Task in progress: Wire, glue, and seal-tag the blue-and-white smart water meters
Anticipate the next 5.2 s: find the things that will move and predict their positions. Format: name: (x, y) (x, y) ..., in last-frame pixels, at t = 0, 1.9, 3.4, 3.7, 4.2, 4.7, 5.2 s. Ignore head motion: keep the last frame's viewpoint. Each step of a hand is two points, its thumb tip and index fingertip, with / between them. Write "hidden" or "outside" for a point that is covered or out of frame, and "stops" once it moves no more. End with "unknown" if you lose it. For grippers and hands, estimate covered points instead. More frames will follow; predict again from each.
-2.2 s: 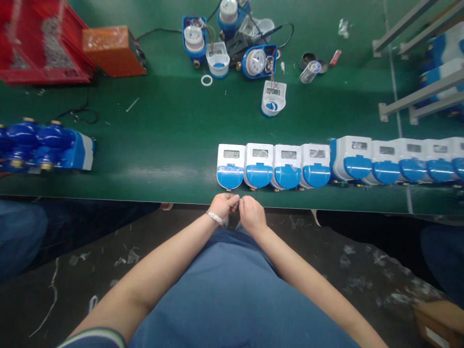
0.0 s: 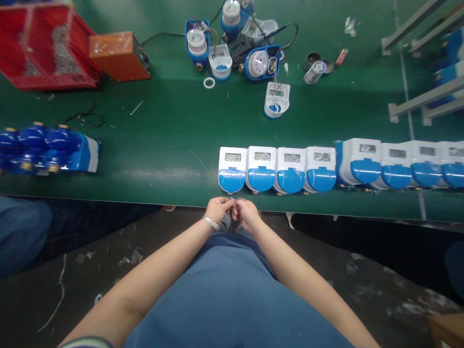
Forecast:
small seal tag with wire: hidden (270, 199) (256, 196) (273, 206) stops
left hand: (237, 200)/(233, 205) (259, 226)/(255, 217) (254, 193)/(254, 196) (257, 222)/(253, 220) (265, 208)/(258, 209) stops
right hand: (236, 201)/(237, 209) (270, 198)/(269, 200) (258, 196)/(258, 198) (266, 206)/(267, 201) (280, 203)/(272, 204) stops

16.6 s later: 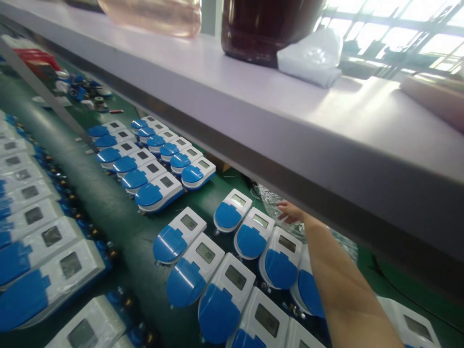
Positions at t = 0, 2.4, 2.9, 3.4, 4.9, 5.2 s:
clear plastic bag of seal tags: (279, 206) (314, 263) hidden hidden outside outside

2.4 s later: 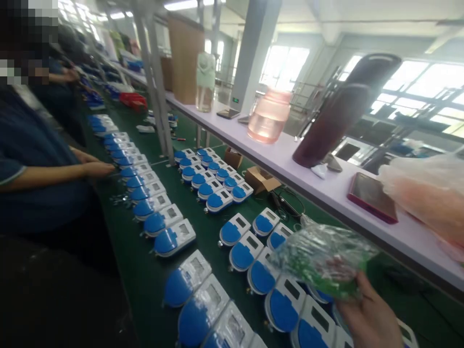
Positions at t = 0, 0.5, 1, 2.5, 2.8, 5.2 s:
clear plastic bag of seal tags: (323, 259) outside outside outside outside (36, 135)

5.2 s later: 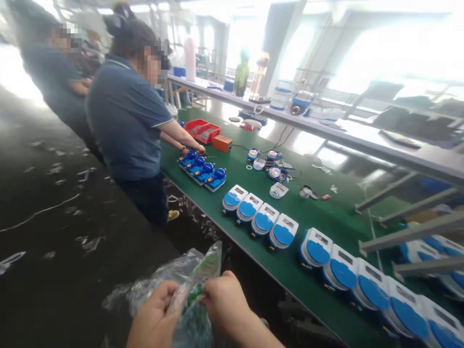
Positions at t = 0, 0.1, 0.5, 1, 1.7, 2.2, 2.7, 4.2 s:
clear plastic bag of seal tags: (185, 295) (198, 274) (286, 223) (321, 210) stops
left hand: (190, 278)/(185, 287) (206, 244)/(199, 251) (289, 184)/(290, 183) (267, 181)/(266, 180) (243, 221)/(241, 227) (236, 229)/(236, 230) (238, 235)/(237, 238) (238, 235)/(239, 238)
right hand: (200, 304)/(203, 302) (218, 270)/(219, 276) (303, 200)/(302, 208) (324, 205)/(321, 211) (244, 230)/(243, 231) (271, 241)/(271, 249) (271, 244)/(272, 252) (270, 241)/(269, 247)

